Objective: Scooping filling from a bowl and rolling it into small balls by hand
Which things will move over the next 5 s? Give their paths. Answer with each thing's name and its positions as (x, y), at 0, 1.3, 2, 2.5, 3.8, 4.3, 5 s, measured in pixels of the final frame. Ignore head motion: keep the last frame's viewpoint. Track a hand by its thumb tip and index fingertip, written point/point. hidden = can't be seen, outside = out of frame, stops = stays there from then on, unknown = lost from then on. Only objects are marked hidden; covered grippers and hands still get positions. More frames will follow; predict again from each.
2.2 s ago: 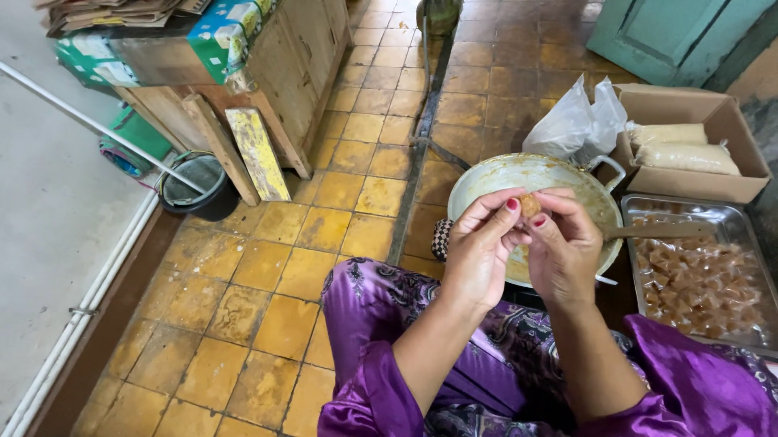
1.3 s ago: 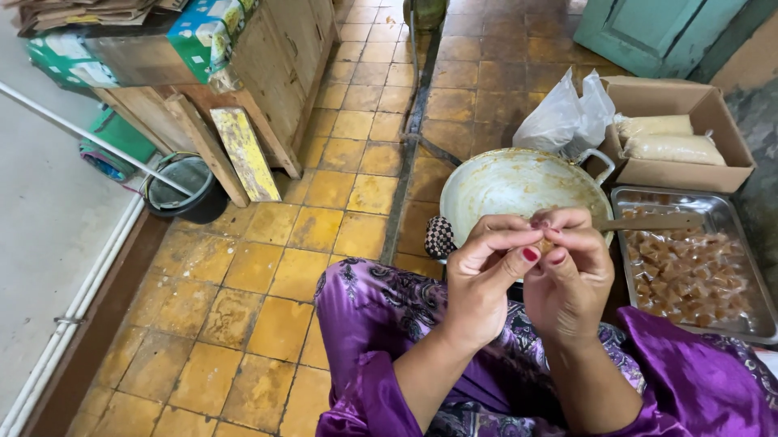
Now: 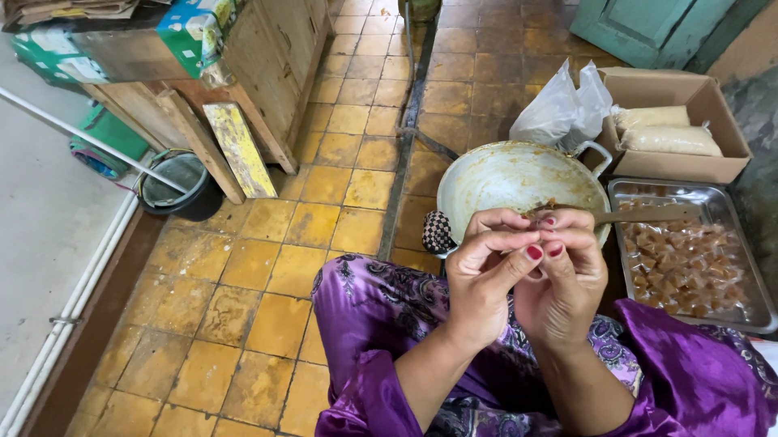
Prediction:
brown filling ball in clear wrapper: (541, 242) (542, 241) (534, 236) (509, 211) hidden hidden hidden
small metal spoon: hidden hidden hidden hidden (574, 251) (574, 251) (559, 249)
left hand: (534, 247)/(533, 232) (538, 249)/(535, 233) (529, 245)/(526, 231) (499, 220)/(504, 205) (582, 315)/(591, 313) (612, 379)/(618, 379) (524, 279)/(528, 280)
right hand: (556, 242)/(545, 238) (555, 247)/(548, 240) (547, 242)/(538, 234) (559, 215)/(554, 188) (744, 258)/(770, 232) outside/(698, 434) (592, 266)/(594, 261)

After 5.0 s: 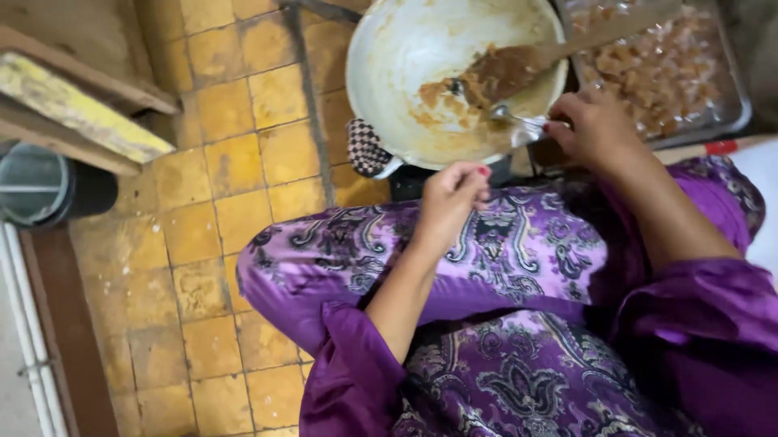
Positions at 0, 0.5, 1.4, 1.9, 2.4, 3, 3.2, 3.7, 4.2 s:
small metal spoon: (513, 117) (478, 106) (430, 91) (435, 89) (435, 94) (433, 91) (436, 101) (443, 89) (443, 91)
left hand: (480, 175)/(486, 174) (377, 183)/(384, 178) (376, 177)/(377, 182) stops
right hand: (554, 125)/(556, 116) (504, 95)/(508, 97) (458, 91)/(454, 86) (459, 90)/(453, 81) (457, 100)/(455, 93) (453, 95)/(451, 94) (456, 103)/(457, 104) (459, 96)/(464, 91) (457, 97)/(462, 93)

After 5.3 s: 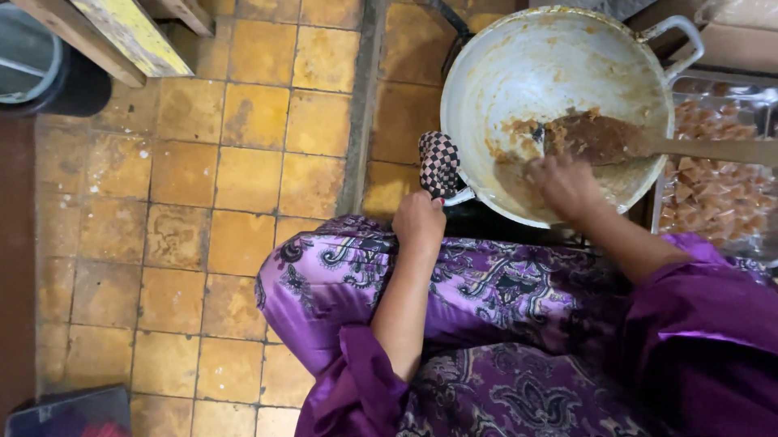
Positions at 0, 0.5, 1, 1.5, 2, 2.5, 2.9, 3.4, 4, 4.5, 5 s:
small metal spoon: hidden (533, 162) (522, 171) (536, 163) (539, 155) (524, 160) (545, 154) (601, 186) (593, 217) (589, 219) (576, 166)
brown filling ball in clear wrapper: hidden hidden hidden hidden hidden hidden hidden hidden (608, 238) (599, 250) (559, 226)
left hand: (439, 201)/(433, 203) (439, 201)/(432, 206) (438, 201)/(433, 206) (437, 203)/(431, 207) (437, 200)/(432, 205) (438, 200)/(432, 205) (441, 212)/(445, 211) (560, 237)/(563, 194) (606, 276)/(595, 214) (594, 271)/(580, 213) (540, 244)/(529, 180)
right hand: (549, 181)/(544, 169) (547, 179)/(548, 173) (540, 183)/(538, 173) (547, 180)/(545, 169) (554, 168)/(548, 167) (536, 177)/(539, 169) (569, 176)/(559, 172) (631, 248)/(629, 226) (612, 264)/(639, 245) (605, 253)/(632, 240) (596, 194)/(597, 180)

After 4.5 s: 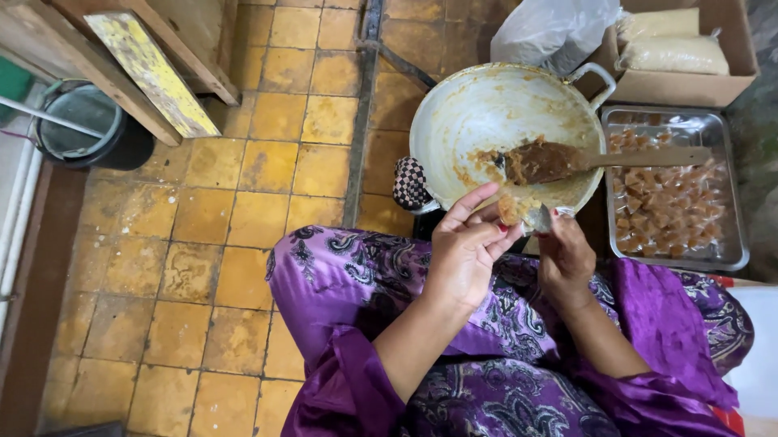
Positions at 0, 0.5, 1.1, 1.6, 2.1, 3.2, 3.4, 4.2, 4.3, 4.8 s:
small metal spoon: (541, 221) (541, 189) (551, 192) stops
brown filling ball in clear wrapper: (509, 210) (483, 199) (499, 230) (511, 237) (520, 250) (548, 223) (549, 218) (567, 268) (565, 267) (574, 277)
left hand: (506, 226)/(494, 184) (468, 213)/(459, 167) (481, 227)/(482, 187) (493, 234)/(485, 200) (501, 245)/(498, 211) (543, 240)/(551, 208) (553, 237)/(552, 207) (561, 280)/(568, 248) stops
right hand: (538, 232)/(551, 214) (550, 203)/(550, 191) (527, 217)/(514, 207) (536, 243)/(519, 226) (544, 256)/(522, 240) (580, 251)/(593, 221) (581, 243)/(592, 236) (589, 273)/(580, 218) (586, 272)/(563, 214) (622, 295)/(550, 210)

